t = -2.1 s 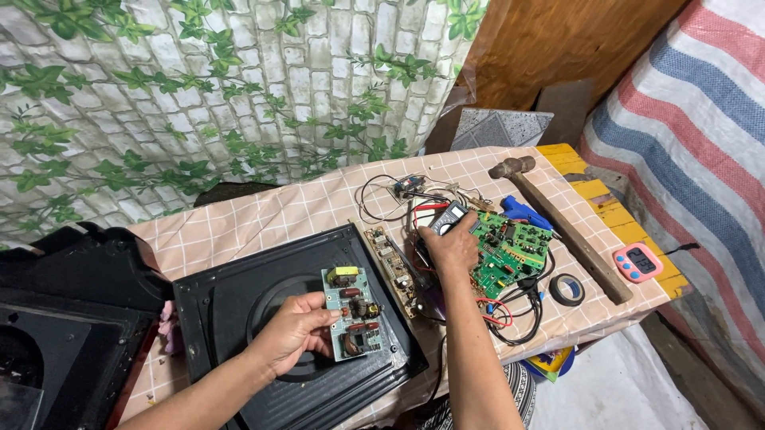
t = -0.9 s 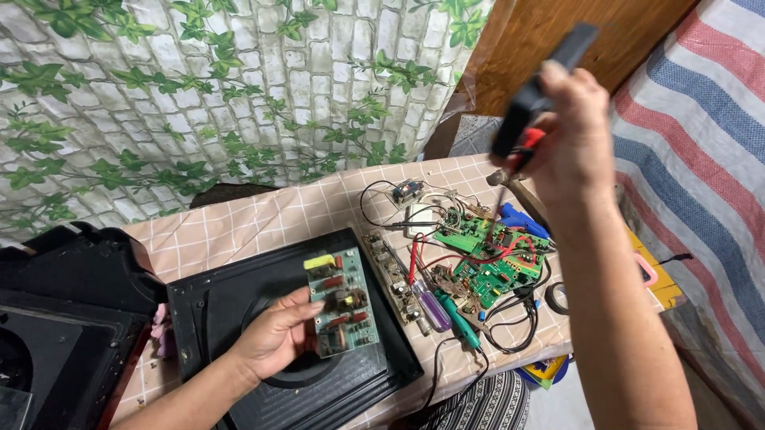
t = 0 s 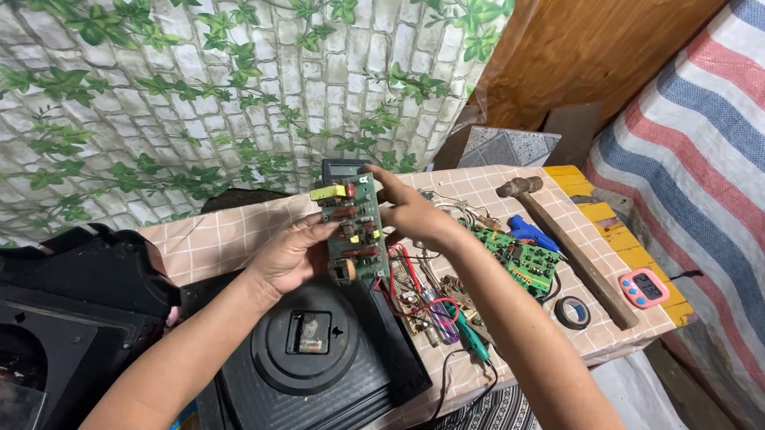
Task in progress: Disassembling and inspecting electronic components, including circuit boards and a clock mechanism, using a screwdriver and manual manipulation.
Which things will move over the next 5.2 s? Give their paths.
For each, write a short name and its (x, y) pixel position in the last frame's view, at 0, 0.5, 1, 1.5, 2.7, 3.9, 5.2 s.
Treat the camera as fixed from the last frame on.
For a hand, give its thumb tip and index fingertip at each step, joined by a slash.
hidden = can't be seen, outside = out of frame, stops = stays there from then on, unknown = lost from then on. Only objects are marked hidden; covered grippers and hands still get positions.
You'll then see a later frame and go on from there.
black multimeter with test leads: (344, 174) (332, 186) (320, 198) (308, 210) stops
pale blue circuit board with yellow component: (355, 228) (306, 203) (317, 217) (311, 224) (300, 213) (416, 283) (424, 282)
long green circuit board: (516, 253) (516, 253) (516, 253) (516, 253) (516, 253) (509, 247) (608, 176)
left hand: (330, 227)/(335, 214) (291, 206)/(291, 201) (308, 210)/(305, 208) (302, 220)/(297, 217) (288, 209)/(287, 207) (408, 275)/(408, 268) (397, 213)/(409, 183)
right hand: (372, 209)/(368, 169) (405, 328)/(408, 263) (354, 279)/(358, 254) (371, 325)/(360, 260) (437, 201)/(436, 201) (463, 270)/(477, 216) (571, 204)/(627, 165)

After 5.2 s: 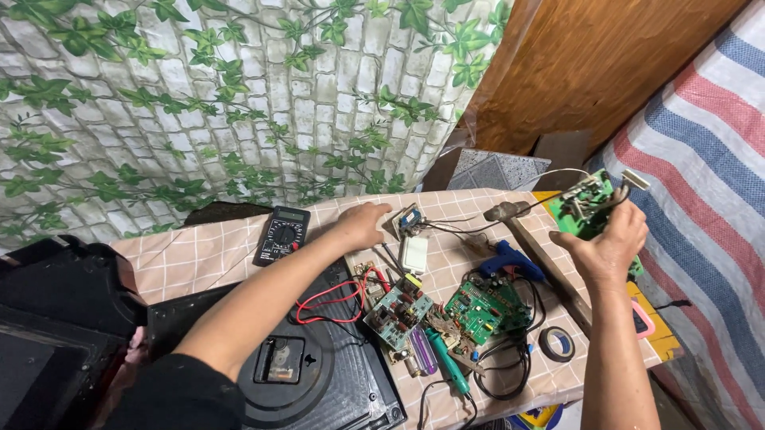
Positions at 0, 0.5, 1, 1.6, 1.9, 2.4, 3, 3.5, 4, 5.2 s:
long green circuit board: (592, 213) (614, 239) (580, 242) (527, 274) stops
small electronic module with wires: (405, 221) (417, 216) (410, 209) (372, 227) (377, 247) hidden hidden hidden (411, 385) (411, 385)
thin piece of wire: hidden hidden hidden hidden hidden hidden hidden hidden (383, 330) (317, 373)
left hand: (378, 240)/(393, 209) (418, 240)/(431, 220) (412, 222)/(414, 213) (368, 253)/(368, 235) (360, 273)/(364, 257) (392, 309)/(391, 313) (448, 388)/(442, 383) (444, 402)/(438, 407) (371, 359)/(374, 350) (313, 361)/(325, 341)
right hand: (555, 238)/(612, 201) (577, 242)/(646, 205) (553, 265)/(597, 209) (511, 296)/(505, 244) (514, 300)/(503, 248) (518, 295)/(505, 255) (424, 288)/(426, 288) (394, 272)/(395, 274) (398, 330)/(390, 319) (317, 419)/(321, 379)

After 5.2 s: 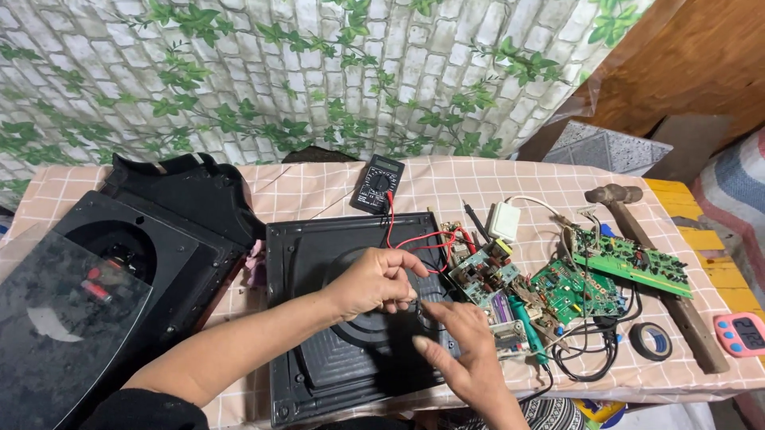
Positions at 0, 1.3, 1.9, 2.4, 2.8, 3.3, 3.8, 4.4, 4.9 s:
thin piece of wire: (418, 305) (405, 314) (404, 314) (402, 312) (403, 311) (404, 308) (406, 312) (409, 316) (430, 316)
left hand: (414, 293)/(425, 279) (398, 310)/(394, 322) (397, 311)/(396, 319) (391, 315)/(398, 315) (393, 311)/(398, 313) (393, 310)/(399, 295) (399, 315)/(403, 306) (402, 318)/(405, 319) (399, 319)/(401, 320)
right hand: (418, 342)/(422, 310) (421, 321)/(416, 321) (412, 326)/(411, 324) (409, 324)/(406, 319) (413, 323)/(409, 319) (415, 321)/(410, 317) (413, 328)/(409, 324) (416, 326)/(416, 326) (477, 308)/(477, 313)

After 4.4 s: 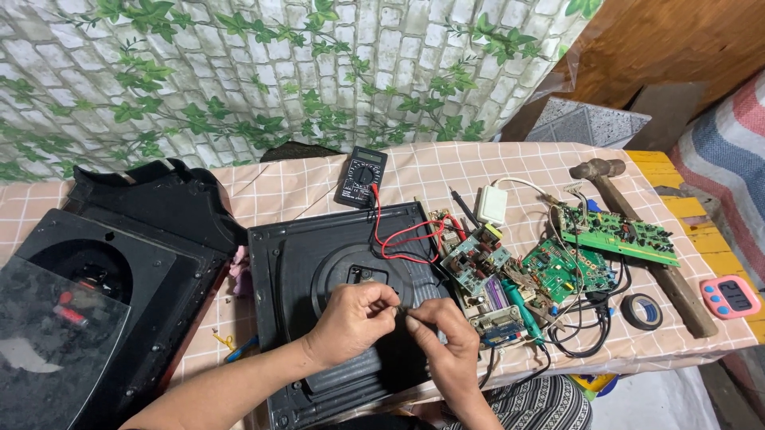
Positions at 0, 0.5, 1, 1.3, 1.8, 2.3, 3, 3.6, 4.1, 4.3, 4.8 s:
thin piece of wire: (402, 311) (424, 308) (433, 313) (438, 319) (443, 324) (453, 328) (435, 333) (454, 348) (458, 356) (456, 355) (456, 362)
left hand: (395, 313)/(398, 314) (392, 314)/(394, 315) (422, 311)/(423, 318) (424, 320)/(428, 325) (433, 318)/(434, 321) (430, 343)/(438, 317) (431, 347)/(438, 350) (430, 354)/(450, 322) (447, 356)/(452, 348) (449, 356)/(454, 350) (450, 365)/(459, 355)
right hand: (410, 321)/(410, 320) (470, 296)/(470, 301) (455, 307)/(452, 311) (455, 303)/(459, 319) (457, 307)/(470, 313) (497, 303)/(506, 288) (451, 341)/(430, 317) (465, 348)/(472, 360) (469, 367)/(463, 360) (463, 367)/(459, 357) (462, 372)/(461, 376)

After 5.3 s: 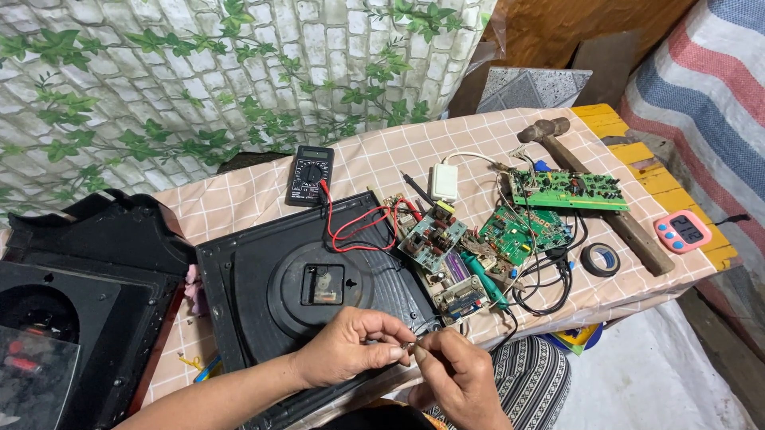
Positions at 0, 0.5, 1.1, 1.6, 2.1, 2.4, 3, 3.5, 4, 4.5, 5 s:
thin piece of wire: (411, 346) (415, 351) (410, 349) (409, 344) (410, 342) (409, 341) (411, 335) (411, 334) (416, 328) stops
left hand: (403, 354)/(414, 343) (406, 358)/(416, 345) (406, 359)/(419, 343) (405, 351)/(411, 341) (406, 346)/(415, 343) (404, 341)/(409, 339) (402, 337)/(410, 334) (406, 339)/(405, 339) (408, 333)/(397, 336) stops
right hand: (420, 350)/(421, 359) (421, 356)/(425, 366) (415, 350)/(417, 361) (419, 350)/(417, 345) (417, 347)/(417, 349) (416, 349)/(419, 354) (416, 339)/(421, 325) (421, 337)/(418, 335) (426, 334)/(421, 325) (434, 328)/(431, 334) (432, 330)/(427, 324)

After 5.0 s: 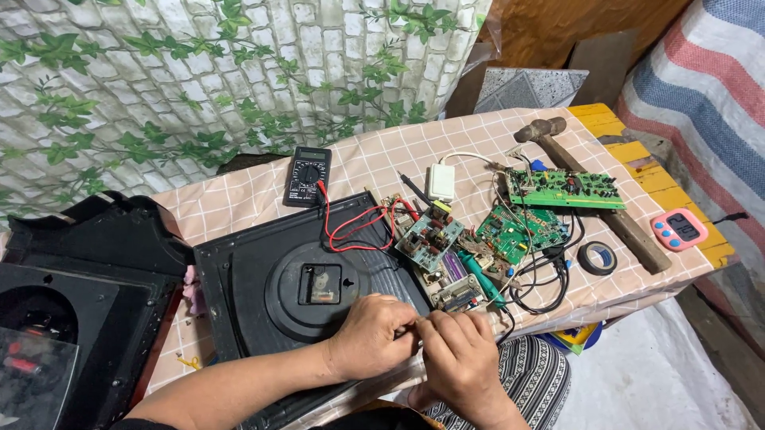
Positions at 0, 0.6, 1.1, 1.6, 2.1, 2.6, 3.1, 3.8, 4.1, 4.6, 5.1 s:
thin piece of wire: (417, 324) (433, 322) (427, 328) (434, 319) (428, 327) (461, 319) (473, 342) (460, 317) (422, 346) (373, 363) (353, 347)
left hand: (411, 334)/(397, 337) (422, 329)/(417, 335) (415, 337)/(400, 339) (423, 331)/(412, 337) (421, 331)/(415, 335) (421, 316)/(423, 318) (417, 319)/(419, 321) (435, 374)/(439, 348) (418, 349)/(407, 338) (368, 364)/(361, 368) (348, 365)/(331, 365)
right hand: (429, 328)/(424, 322) (448, 321)/(453, 317) (445, 328)/(432, 325) (449, 316)/(449, 318) (441, 325)/(437, 328) (520, 318)/(516, 312) (550, 362)/(539, 363) (502, 303)/(499, 314) (424, 353)/(436, 348) (380, 367)/(389, 367) (353, 352)/(359, 345)

